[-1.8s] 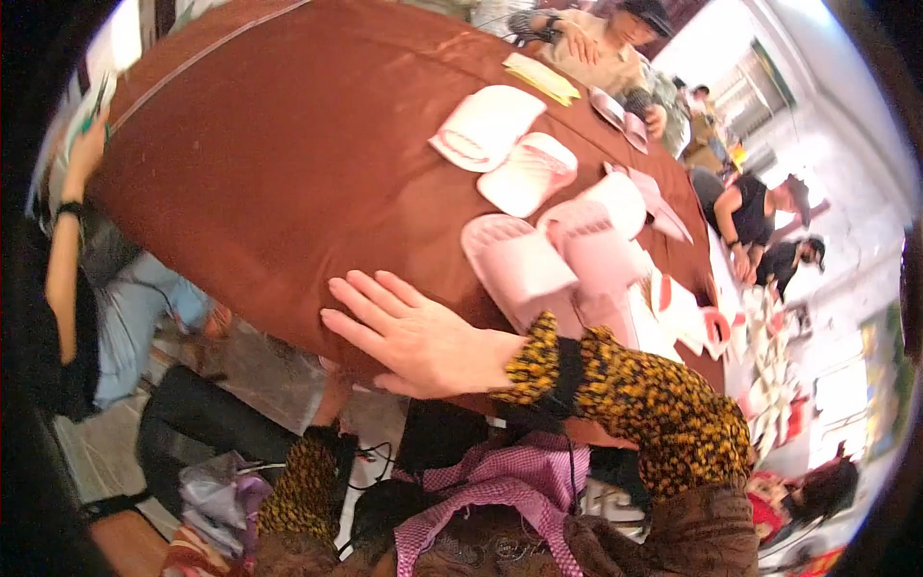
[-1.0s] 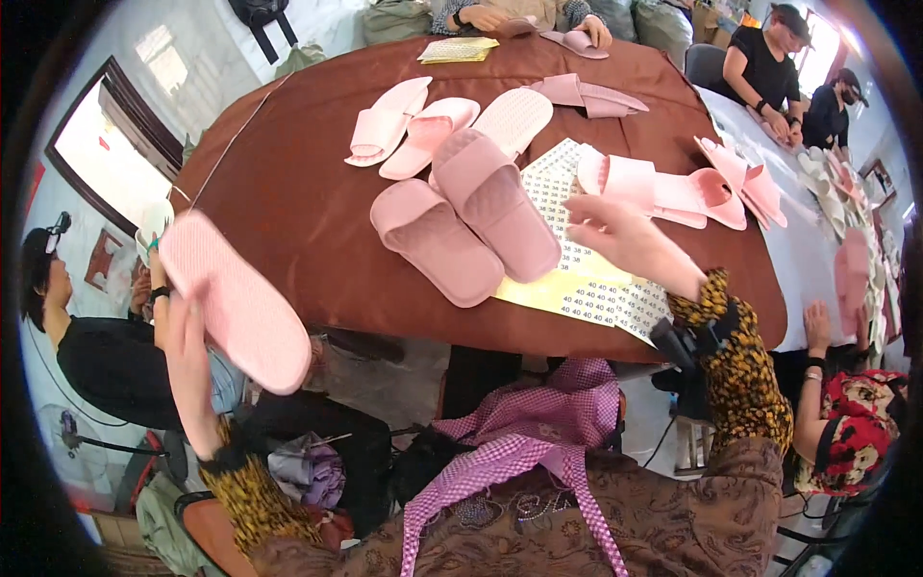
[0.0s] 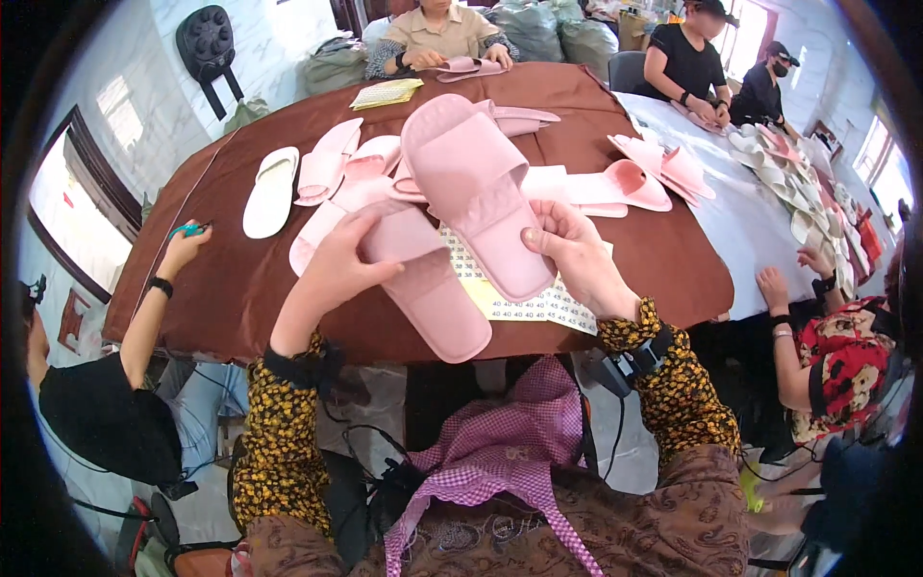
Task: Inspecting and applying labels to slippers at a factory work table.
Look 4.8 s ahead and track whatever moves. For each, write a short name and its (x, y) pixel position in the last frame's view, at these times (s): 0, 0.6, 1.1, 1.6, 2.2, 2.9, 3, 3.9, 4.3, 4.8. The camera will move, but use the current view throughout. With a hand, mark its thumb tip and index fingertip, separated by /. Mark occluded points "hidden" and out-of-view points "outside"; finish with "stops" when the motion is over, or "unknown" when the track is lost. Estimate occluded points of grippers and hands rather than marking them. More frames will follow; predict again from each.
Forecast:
mauve slide slipper: (425, 281) (403, 251) (379, 283) (390, 303) (386, 292) (357, 279) stops
mauve slide slipper: (477, 195) (463, 262) (453, 277) (457, 273) (478, 286) (419, 262) stops
left hand: (393, 268)/(378, 213) (389, 276)/(367, 226) (367, 300)/(340, 255) (376, 317)/(349, 272) (363, 303)/(347, 274) (442, 299)/(443, 275) (469, 300)/(470, 278) (484, 304)/(479, 280) (484, 305)/(478, 280) (447, 283)/(455, 265)
right hand: (524, 230)/(515, 210) (440, 290)/(436, 260) (479, 248)/(478, 224) (494, 237)/(490, 227) (497, 244)/(498, 234) (514, 229)/(501, 230) (514, 247)/(503, 247) (508, 259)/(501, 255) (509, 260)/(501, 257) (506, 248)/(496, 249)

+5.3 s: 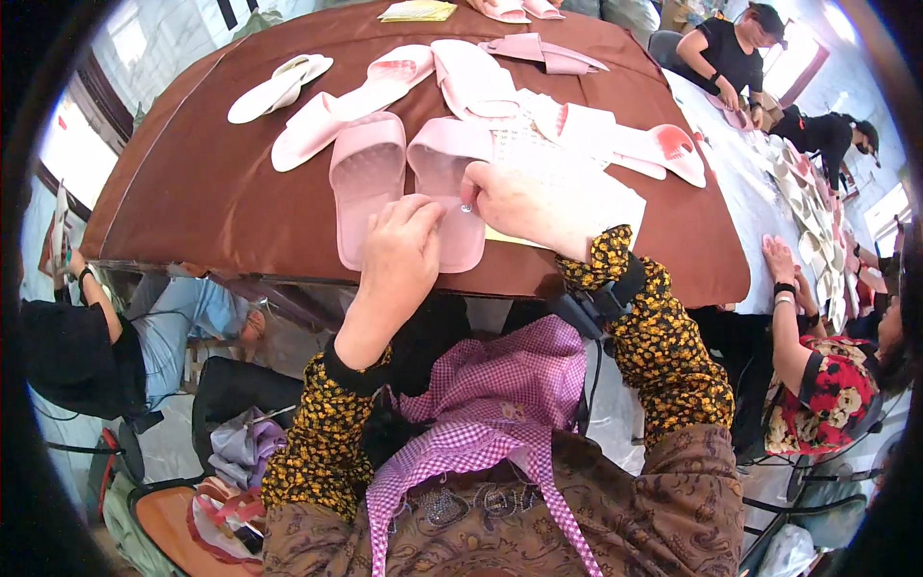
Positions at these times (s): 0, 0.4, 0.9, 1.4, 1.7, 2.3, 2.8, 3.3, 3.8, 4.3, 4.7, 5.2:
mauve slide slipper: (368, 185) (368, 185) (368, 185) (368, 185) (368, 185) (369, 188) (375, 204) (466, 168) (553, 171) (564, 198) (562, 208) (556, 197)
mauve slide slipper: (448, 185) (448, 185) (448, 185) (448, 185) (448, 185) (453, 193) (471, 197) (587, 182) (659, 195) (653, 218) (658, 234) (663, 215)
left hand: (430, 225)/(438, 208) (430, 235)/(453, 206) (436, 230)/(458, 202) (439, 232)/(458, 211) (432, 234)/(450, 217) (348, 211)/(329, 193) (364, 248)/(374, 222) (467, 263)/(457, 209) (548, 259)/(547, 205) (567, 238)/(568, 209) (559, 247)/(552, 207) (597, 290)/(614, 262)
right hand: (483, 192)/(468, 198) (481, 192)/(468, 196) (489, 204)/(473, 200) (496, 231)/(467, 199) (498, 225)/(473, 202) (508, 173)/(498, 152) (519, 165)/(517, 144) (614, 186)/(631, 139) (672, 199)/(690, 165) (667, 205)/(676, 195) (653, 233)/(662, 220) (627, 225)/(629, 205)

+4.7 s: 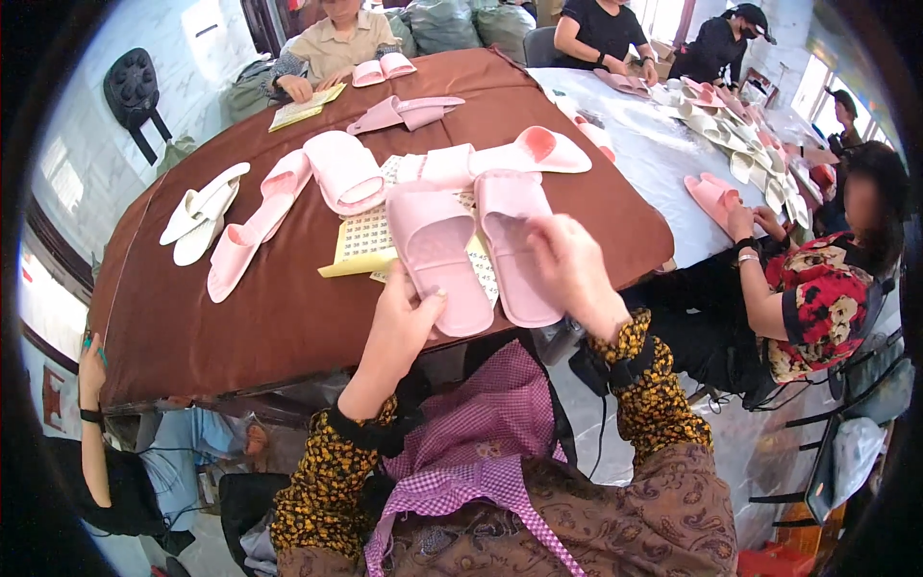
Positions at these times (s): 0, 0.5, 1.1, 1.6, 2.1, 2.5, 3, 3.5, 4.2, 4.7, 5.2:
mauve slide slipper: (438, 257) (433, 248) (428, 241) (449, 251) (564, 186) (535, 193) (480, 300) (474, 312) (430, 292) (447, 309) (406, 279)
mauve slide slipper: (518, 245) (521, 224) (489, 207) (495, 181) (592, 140) (555, 127) (434, 214) (460, 190) (589, 350) (548, 362) (498, 279)
left hand: (442, 293)/(428, 259) (502, 316)/(509, 283) (477, 296)/(479, 268) (401, 290)/(387, 263) (400, 289)/(381, 258) (392, 271)/(376, 239) (410, 253)/(416, 231) (411, 256)/(421, 243) (379, 233)/(394, 233) (405, 255)/(414, 248) (337, 235)/(358, 230)
right hand: (535, 241)/(540, 224) (509, 245)/(507, 224) (461, 238)/(468, 196) (462, 210)/(469, 195) (591, 150)/(586, 144) (573, 159)/(570, 145) (499, 263)/(457, 225) (504, 179)/(498, 180) (630, 243)/(618, 291) (577, 268)/(557, 286) (562, 247)/(531, 225)

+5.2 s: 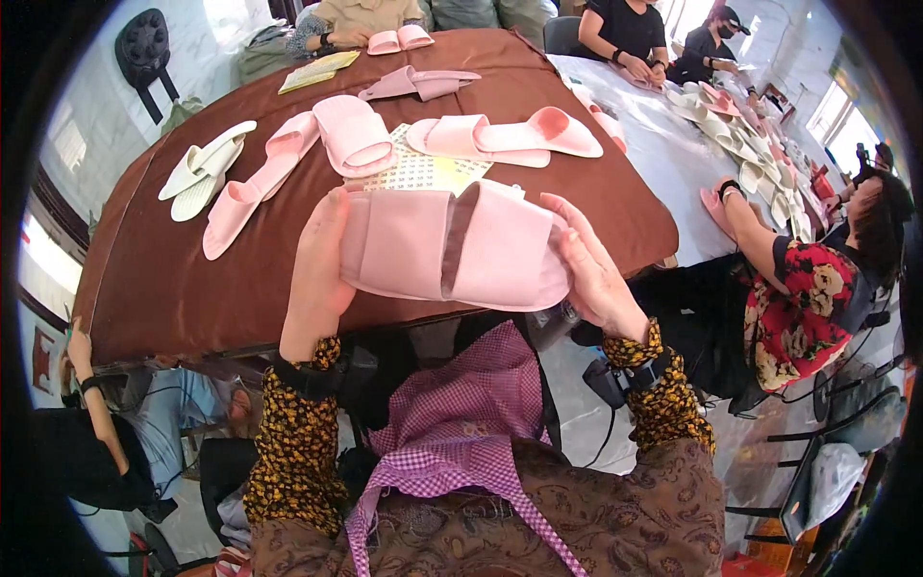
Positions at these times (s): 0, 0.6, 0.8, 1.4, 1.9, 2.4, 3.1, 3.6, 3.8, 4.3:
mauve slide slipper: (407, 245) (469, 167) (552, 102) (546, 93) stops
mauve slide slipper: (502, 251) (558, 193) (602, 129) (587, 106) stops
light pink slide slipper: (345, 115) (345, 115) (345, 115) (345, 115) (345, 115) (345, 113) (444, 84) (429, 119) (421, 131) (477, 129)
light pink slide slipper: (361, 150) (361, 150) (361, 150) (361, 150) (361, 150) (361, 157) (389, 116) (356, 160) (342, 170) (297, 189)
left hand: (342, 193)/(363, 191) (352, 190)/(367, 185) (373, 211)/(362, 184) (318, 240)/(309, 216) (318, 181)/(308, 154) (351, 140)/(338, 131) (385, 147)/(393, 104) (340, 185)/(360, 139) (303, 200)/(317, 159) (239, 201)/(253, 186)
right hand: (570, 224)/(539, 201) (609, 188)/(591, 180) (643, 140)/(622, 135) (543, 103)/(526, 101) (483, 49)/(466, 46) (473, 102)/(460, 102) (482, 75)/(451, 78) (493, 85)/(468, 83) (492, 95)/(469, 91) (539, 105)/(518, 100)

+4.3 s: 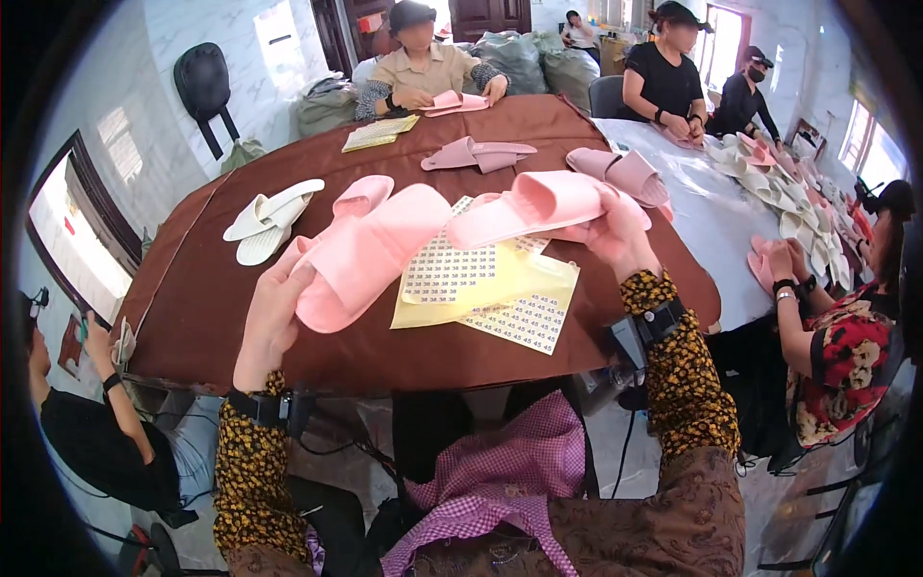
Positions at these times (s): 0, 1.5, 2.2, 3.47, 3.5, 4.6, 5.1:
light pink slide slipper: (537, 206) (499, 228) (408, 265) (411, 258) stops
light pink slide slipper: (369, 257) (467, 295) (357, 332) (350, 280) stops
left hand: (313, 261)/(325, 248) (457, 271)/(459, 249) (375, 248)/(370, 255) (453, 331)/(449, 308) (455, 332)/(450, 308) (459, 325)/(451, 303) (462, 324)/(452, 304)
right hand: (594, 183)/(574, 178) (531, 242)/(528, 230) (540, 214)/(525, 213) (471, 291)/(461, 291) (471, 292)/(462, 293) (479, 294)/(467, 291) (480, 292)/(469, 289)

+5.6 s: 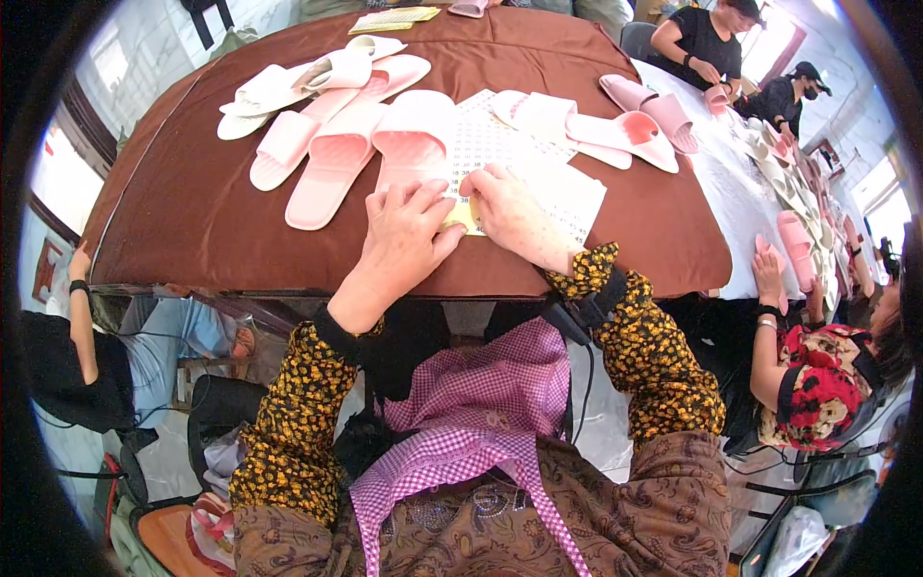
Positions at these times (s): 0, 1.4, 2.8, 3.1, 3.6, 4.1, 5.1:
left hand: (457, 231)/(450, 206) (459, 232)/(451, 207) (402, 210)/(401, 199) (406, 214)/(405, 205) unknown
right hand: (480, 198)/(467, 192) (475, 192)/(475, 190) (438, 175)/(440, 176) (437, 175)/(437, 173) (450, 185)/(441, 177) (460, 147)/(450, 142) (417, 115)/(436, 90)

